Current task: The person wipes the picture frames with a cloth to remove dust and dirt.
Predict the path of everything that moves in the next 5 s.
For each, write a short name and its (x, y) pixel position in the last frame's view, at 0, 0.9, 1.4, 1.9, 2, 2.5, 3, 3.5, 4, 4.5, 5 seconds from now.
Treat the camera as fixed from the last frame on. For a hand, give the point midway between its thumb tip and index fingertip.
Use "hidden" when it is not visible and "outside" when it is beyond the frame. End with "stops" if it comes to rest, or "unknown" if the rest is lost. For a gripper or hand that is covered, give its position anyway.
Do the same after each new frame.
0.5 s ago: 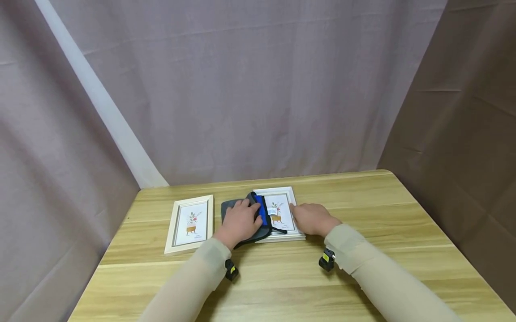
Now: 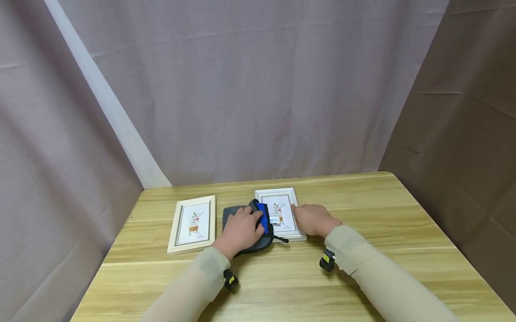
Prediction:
gray and blue cleaning cloth: (248, 227) (249, 247) (250, 249) (250, 239) (249, 235) (249, 224) (249, 219) (249, 220) (248, 228) (246, 236) (246, 248)
left hand: (272, 218) (272, 235) (271, 236) (272, 225) (272, 222) (273, 213) (271, 208) (272, 212) (277, 222) (274, 234) (274, 245)

